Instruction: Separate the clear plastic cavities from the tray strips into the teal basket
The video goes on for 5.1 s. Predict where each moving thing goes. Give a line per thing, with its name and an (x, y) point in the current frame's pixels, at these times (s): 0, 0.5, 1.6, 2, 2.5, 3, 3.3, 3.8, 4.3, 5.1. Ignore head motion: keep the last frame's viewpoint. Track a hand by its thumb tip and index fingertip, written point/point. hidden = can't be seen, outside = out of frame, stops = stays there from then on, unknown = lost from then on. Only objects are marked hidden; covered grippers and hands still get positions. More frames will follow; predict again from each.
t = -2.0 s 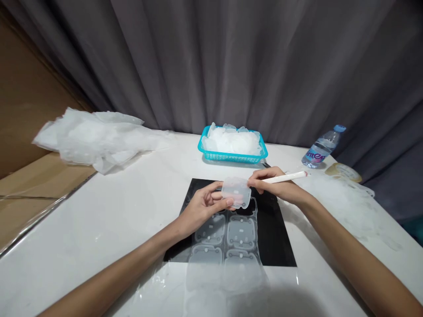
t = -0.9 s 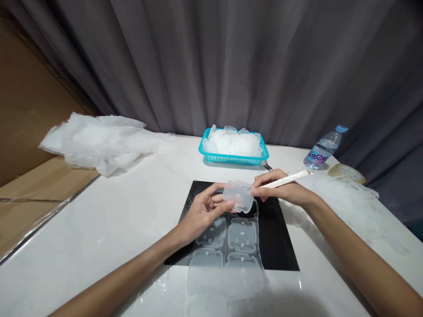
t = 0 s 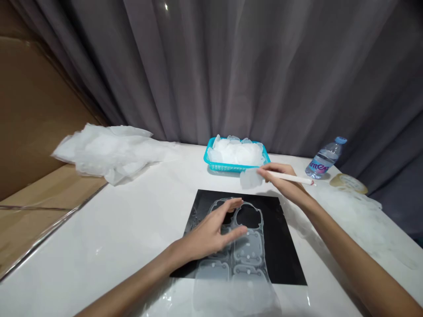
white craft knife: (288, 177) (264, 159) (285, 240) (276, 231) (275, 230) (278, 240) (275, 245) (303, 176) (281, 191) (285, 191)
clear plastic cavity: (251, 179) (244, 152) hidden hidden hidden hidden hidden hidden hidden hidden
clear plastic cavity: (249, 245) (249, 245) (249, 245) (249, 245) (249, 245) (249, 245) (246, 219) (277, 159) (239, 205) (245, 214)
left hand: (246, 231)/(244, 202) (244, 245)/(240, 200) (251, 250)/(248, 202) (252, 239)/(249, 209) (248, 237)/(249, 211) (247, 239)/(248, 209) (246, 241)/(248, 208) (246, 240)/(242, 196) (241, 222)/(242, 207) (241, 212)/(243, 228)
right hand: (259, 168)/(259, 174) (248, 152)/(246, 158) (257, 236)/(259, 237) (252, 232)/(254, 231) (250, 230)/(254, 230) (252, 231)/(258, 235) (250, 230)/(253, 232) (291, 159)/(288, 163) (253, 194)/(254, 203) (257, 195)/(254, 203)

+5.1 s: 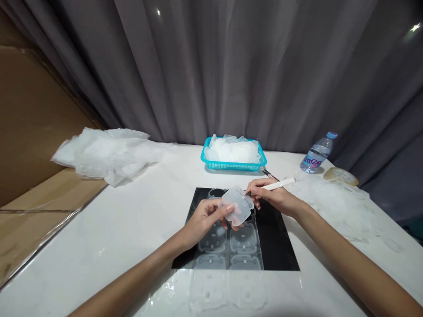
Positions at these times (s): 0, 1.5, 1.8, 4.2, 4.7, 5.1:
white craft knife: (276, 185) (274, 186) (283, 152) (254, 213) (254, 214) (252, 220)
clear plastic cavity: (237, 206) (235, 207) (251, 150) hidden hidden hidden
left hand: (235, 206)/(238, 222) (234, 205)/(236, 219) (230, 201)/(231, 200) (197, 235)/(204, 225) (220, 234)/(223, 201) (219, 236)/(222, 203)
right hand: (250, 190)/(248, 198) (248, 192)/(248, 202) (255, 144)/(256, 153) (239, 198)/(234, 192) (239, 198)/(236, 194) (228, 212)/(229, 211)

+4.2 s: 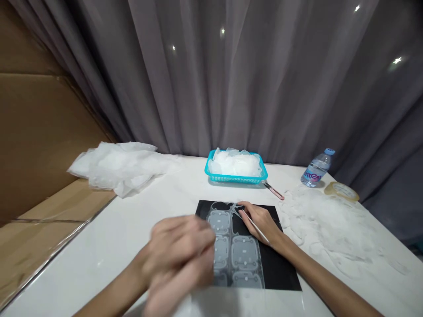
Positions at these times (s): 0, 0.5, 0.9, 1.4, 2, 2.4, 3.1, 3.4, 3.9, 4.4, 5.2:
white craft knife: (256, 227) (257, 228) (255, 234) (244, 246) (243, 242) (242, 246) (243, 246) (241, 243) (243, 248) (266, 183) (246, 213)
clear plastic tray strip: (230, 261) (230, 264) (229, 267) (228, 266) (228, 271) (229, 271) (230, 272) (229, 271) (230, 271) (230, 266) (226, 268)
clear plastic cavity: (219, 222) (219, 222) (219, 222) (219, 222) (219, 222) (219, 222) (219, 222) (219, 222) (216, 228) (243, 184) (207, 207)
left hand: (204, 249)/(210, 239) (224, 247)/(227, 215) (223, 250)/(226, 216) (220, 249)/(226, 216) (220, 255)/(226, 218) (220, 254)/(226, 216) (221, 253)/(227, 216) (220, 252)/(227, 216) (220, 250)/(225, 209) (217, 249)/(221, 203) (215, 207)/(217, 209)
right hand: (242, 211)/(237, 205) (243, 211)/(239, 207) (232, 225)/(233, 224) (222, 239)/(222, 239) (220, 241)/(222, 242) (220, 243)/(222, 241) (221, 242)/(221, 241) (221, 239)/(225, 242) (218, 242)/(219, 240) (251, 172)/(251, 177) (222, 211)/(225, 217)

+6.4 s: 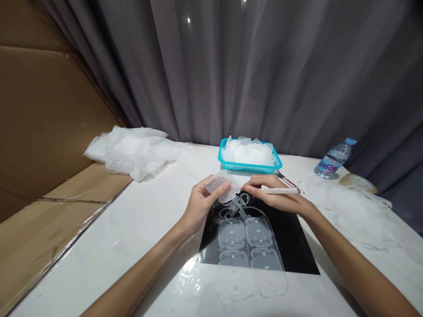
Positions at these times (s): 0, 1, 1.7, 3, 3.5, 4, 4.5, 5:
white craft knife: (276, 191) (287, 191) (288, 188) (280, 187) (280, 187) (279, 188) (278, 189) (284, 187)
clear plastic cavity: (223, 186) (233, 196) (238, 196) (240, 198) stops
left hand: (231, 184)/(229, 186) (232, 187)/(236, 194) (234, 187)/(242, 194) (239, 196)/(243, 195) (239, 197)/(241, 200) (240, 199)/(243, 197) stops
right hand: (246, 187)/(243, 194) (246, 198)/(250, 203) (250, 189)/(254, 195) (252, 186)/(256, 191) (253, 189)/(251, 194) (252, 191)/(248, 197) (250, 192)/(251, 199) (251, 196)/(250, 198)

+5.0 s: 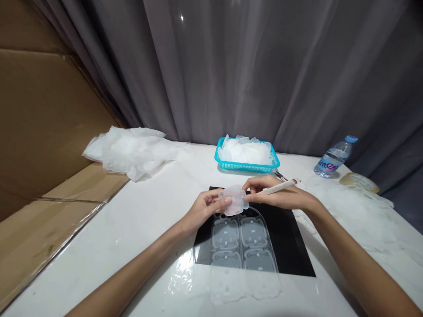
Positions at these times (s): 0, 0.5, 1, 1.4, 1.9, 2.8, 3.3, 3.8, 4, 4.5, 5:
white craft knife: (278, 188) (279, 187) (278, 187) (273, 157) (275, 195) (284, 236) (282, 242) (279, 243) (279, 244) (279, 248) (310, 169)
clear plastic tray strip: (241, 247) (241, 247) (241, 247) (241, 247) (239, 242) (238, 229) (237, 230) (236, 232) (237, 231) (237, 230) (236, 234)
clear plastic cavity: (234, 200) (236, 201) (236, 201) (260, 140) hidden hidden hidden hidden hidden hidden hidden
clear plastic cavity: (254, 232) (254, 232) (254, 232) (254, 232) (254, 232) (254, 232) (254, 232) (254, 232) (254, 232) (250, 218) (284, 151)
left hand: (233, 199)/(238, 196) (231, 196)/(236, 200) (231, 196)/(235, 202) (237, 218)/(239, 203) (236, 228)/(236, 196) (252, 245)/(254, 218) (252, 244)/(255, 218) (253, 245)/(254, 227) (253, 245)/(253, 228) (253, 244)/(253, 209) (251, 245)/(244, 198)
right hand: (243, 197)/(244, 199) (244, 195)/(253, 202) (244, 196)/(253, 202) (262, 147)/(261, 151) (256, 180)/(255, 182) (260, 235)/(259, 232) (259, 238)/(258, 238) (256, 239)/(256, 239) (256, 238)/(256, 240) (255, 237)/(250, 232) (291, 155)/(287, 157)

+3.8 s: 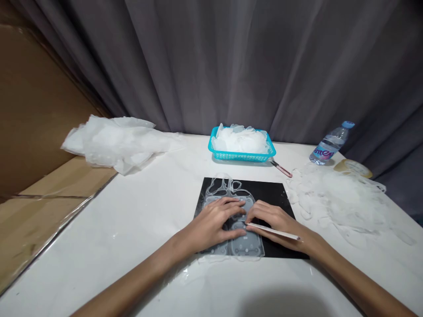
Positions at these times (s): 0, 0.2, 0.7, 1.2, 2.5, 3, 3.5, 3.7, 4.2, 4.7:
white craft knife: (273, 231) (273, 232) (273, 236) (305, 157) (277, 179) (278, 179) (277, 181) (274, 183) (272, 160) (253, 158)
clear plastic cavity: (243, 210) (243, 210) (242, 208) (280, 138) (238, 204) (238, 202) (235, 201) (235, 202) (234, 167) (232, 145)
left hand: (247, 234)/(248, 216) (247, 234)/(247, 218) (247, 233)/(247, 199) (246, 235)/(238, 188) (236, 201)/(250, 205) (236, 200)/(248, 201) (232, 197)/(243, 200) (232, 199)/(238, 204) (219, 191)/(218, 196) (216, 244)/(224, 207)
right hand: (250, 228)/(250, 228) (250, 227)/(251, 229) (249, 226)/(245, 222) (286, 143)/(282, 145) (251, 189)/(245, 192) (253, 192)/(244, 193) (252, 196)/(240, 189) (251, 199)/(242, 196) (243, 162)/(243, 167) (236, 150)/(235, 145)

